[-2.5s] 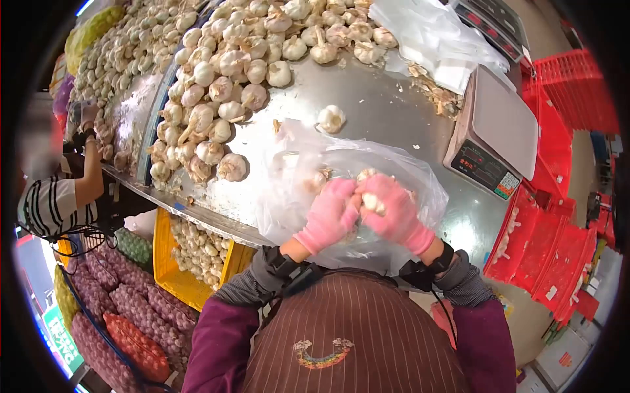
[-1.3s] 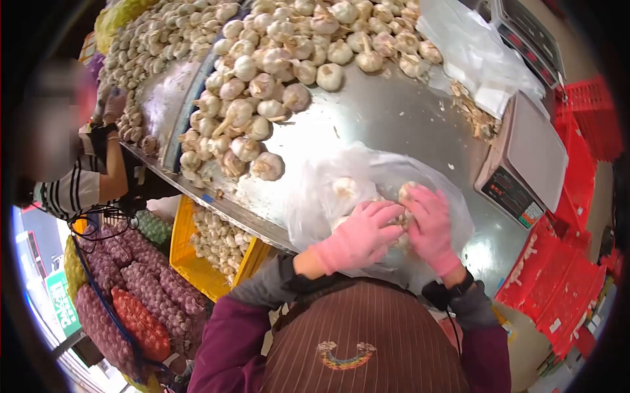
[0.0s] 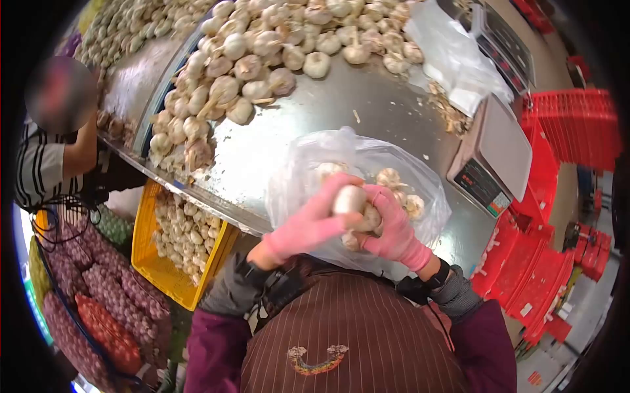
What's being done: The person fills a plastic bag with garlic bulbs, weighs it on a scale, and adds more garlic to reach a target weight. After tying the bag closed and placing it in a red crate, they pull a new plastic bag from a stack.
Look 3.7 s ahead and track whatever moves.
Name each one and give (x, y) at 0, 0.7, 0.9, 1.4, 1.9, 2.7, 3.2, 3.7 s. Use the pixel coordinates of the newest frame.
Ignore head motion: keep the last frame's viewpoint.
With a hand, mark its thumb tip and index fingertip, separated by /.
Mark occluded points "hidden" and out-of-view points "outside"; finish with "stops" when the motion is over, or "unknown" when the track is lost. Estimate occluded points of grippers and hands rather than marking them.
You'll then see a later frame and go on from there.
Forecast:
clear plastic bag: (356, 196) (363, 198) (374, 169) (366, 176) stops
garlic bulb with stem: (356, 53) (356, 53) (356, 53) (360, 47) (394, 125) hidden hidden hidden
white garlic bulb: (397, 63) (397, 63) (397, 63) (395, 60) (419, 127) hidden hidden hidden
white garlic bulb: (316, 65) (316, 65) (316, 65) (316, 65) (316, 65) (288, 84) (384, 157) hidden
white garlic bulb: hidden hidden hidden hidden hidden (319, 63) (398, 139) hidden
purplish garlic bulb: (282, 82) (282, 82) (282, 82) (282, 82) (282, 82) (282, 82) (282, 82) (265, 167)
left hand: (348, 209)/(353, 191) (314, 208)/(319, 152) (308, 193)/(318, 139) (373, 62)/(371, 52) (401, 104)/(401, 114) (281, 70)/(295, 69) (389, 155)/(384, 147) (264, 175)/(257, 154)
right hand: (356, 233)/(358, 199) (433, 153)/(435, 146) (445, 120)/(445, 117) (388, 62)/(387, 56) (418, 114)/(411, 116) (315, 50)/(307, 56) (398, 140)/(393, 138) (283, 103)/(272, 90)

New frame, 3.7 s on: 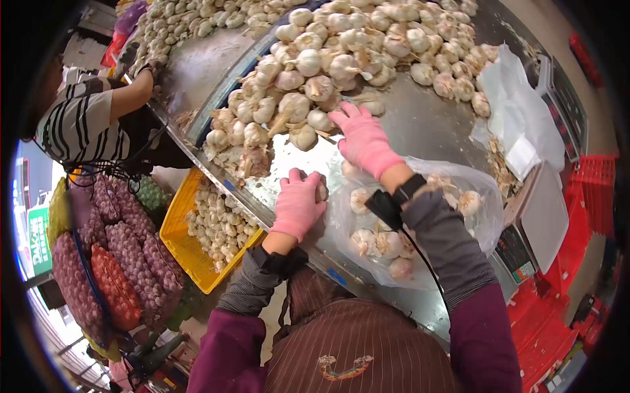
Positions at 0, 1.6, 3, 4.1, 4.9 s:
purplish garlic bulb: (317, 189) (271, 195) hidden hidden hidden
left hand: (316, 200)/(314, 177) (241, 183)/(255, 173) (209, 187)/(228, 184) (328, 114)/(352, 127) (285, 140)/(288, 132)
right hand: (350, 136)/(341, 119) (304, 155)/(297, 153) (267, 166)/(245, 183) (376, 116)/(365, 127) (313, 134)/(307, 127)

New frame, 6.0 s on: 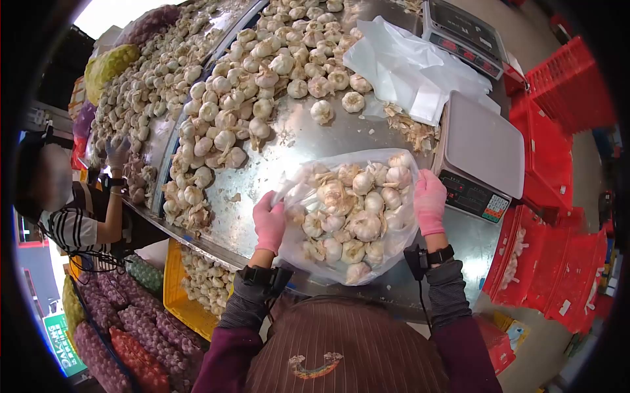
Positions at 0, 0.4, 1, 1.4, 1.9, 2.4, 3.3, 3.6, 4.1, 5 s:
clear plastic bag: (349, 214) (354, 221) (339, 204) stops
white garlic bulb: (322, 112) (322, 112) (303, 97) (293, 92) hidden hidden hidden hidden hidden hidden
white garlic bulb: (353, 101) (353, 101) (351, 96) (337, 116) hidden hidden hidden hidden hidden hidden
pair of garlic bulbs: hidden hidden hidden hidden hidden (268, 96) (237, 146) (319, 188) hidden hidden
white garlic bulb: hidden hidden hidden hidden hidden (312, 85) (266, 136) (357, 197) hidden hidden
white garlic bulb: hidden hidden hidden hidden hidden hidden hidden hidden (253, 183) (322, 217)
left hand: (282, 204)/(272, 191) (246, 194)/(242, 176) (308, 115)/(311, 106) (296, 86)/(308, 84) (336, 208)/(343, 188) (288, 103)/(285, 94) (217, 129)/(246, 125) (310, 161)/(325, 154) (261, 196)/(256, 181) (332, 231)/(332, 202)
right hand: (418, 175)/(421, 176) (492, 162)/(479, 163) (346, 104)/(343, 95) (328, 85)/(317, 97) (358, 196)/(357, 185) (315, 100)/(306, 86) (266, 113)/(251, 132) (354, 182)/(347, 181) (265, 179)/(257, 166) (375, 200)/(359, 207)

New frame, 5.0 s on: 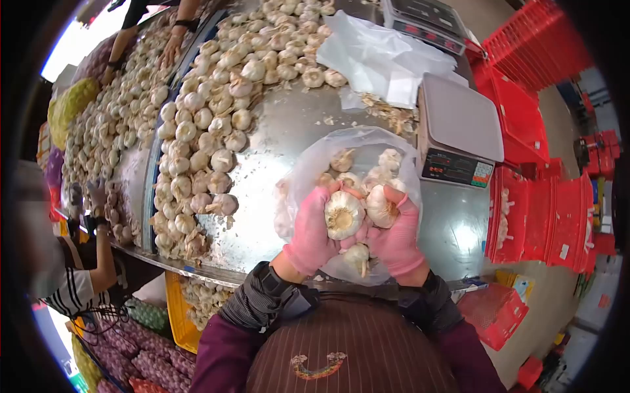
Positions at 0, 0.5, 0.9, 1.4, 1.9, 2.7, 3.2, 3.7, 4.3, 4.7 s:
clear plastic bag: (352, 196) (352, 209) (350, 196) (327, 204) (452, 150) (492, 96) (472, 108) (473, 114) (475, 106) (475, 106)
left hand: (358, 225)/(349, 197) (324, 246)/(327, 192) (267, 224)/(269, 221) (210, 212)/(218, 209) unknown
right hand: (387, 188)/(372, 197) (390, 229)/(409, 208) (448, 231)/(445, 226) (443, 207)/(446, 194) unknown

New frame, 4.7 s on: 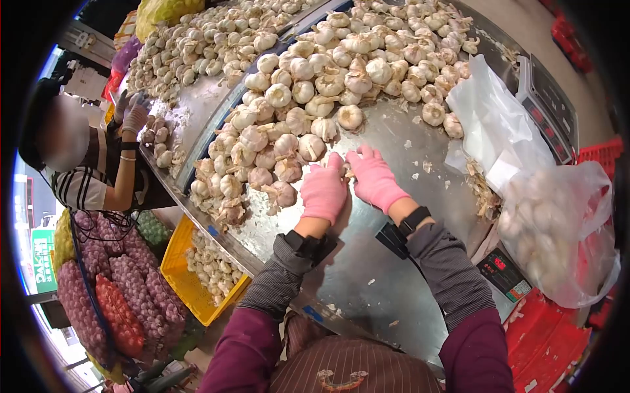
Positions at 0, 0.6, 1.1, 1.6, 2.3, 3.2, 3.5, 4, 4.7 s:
clear plastic bag: (553, 234) (553, 234) (567, 260) (554, 242) (554, 242) (554, 242) (554, 242) (554, 242) (581, 315)
pair of garlic bulbs: (330, 169) (332, 236) hidden (574, 226) hidden hidden hidden hidden hidden
white garlic bulb: (356, 162) (389, 237) (527, 245) (575, 244) hidden hidden hidden hidden hidden
white garlic bulb: hidden hidden hidden hidden hidden (488, 140) (591, 274) hidden hidden
left hand: (339, 175)/(334, 161) (327, 209)/(362, 219) unknown
right hand: (357, 181)/(350, 159) (400, 225)/(377, 230) (607, 234)/(603, 231) (571, 258)/(572, 241) unknown

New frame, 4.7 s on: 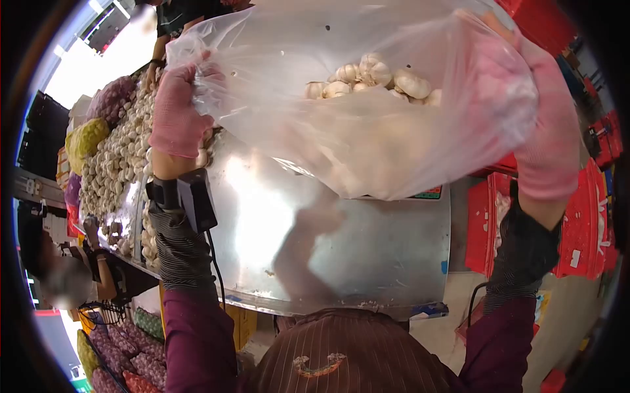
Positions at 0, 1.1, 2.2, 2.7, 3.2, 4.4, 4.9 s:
clear plastic bag: (354, 113) (219, 235) (285, 242) (279, 228) (233, 218) (229, 211) (285, 224)
left hand: (213, 93)/(220, 69) (147, 218)/(159, 207) (243, 246)/(244, 240) (211, 218)/(202, 209) (182, 235)/(177, 223) (175, 198)/(183, 189) (241, 218)/(242, 194)
right hand: (499, 63)/(476, 34) (302, 228)/(304, 261) (367, 228)/(358, 227) (359, 213)/(344, 215) (285, 189)/(266, 181) (293, 194)/(276, 190) (361, 223)/(359, 249)

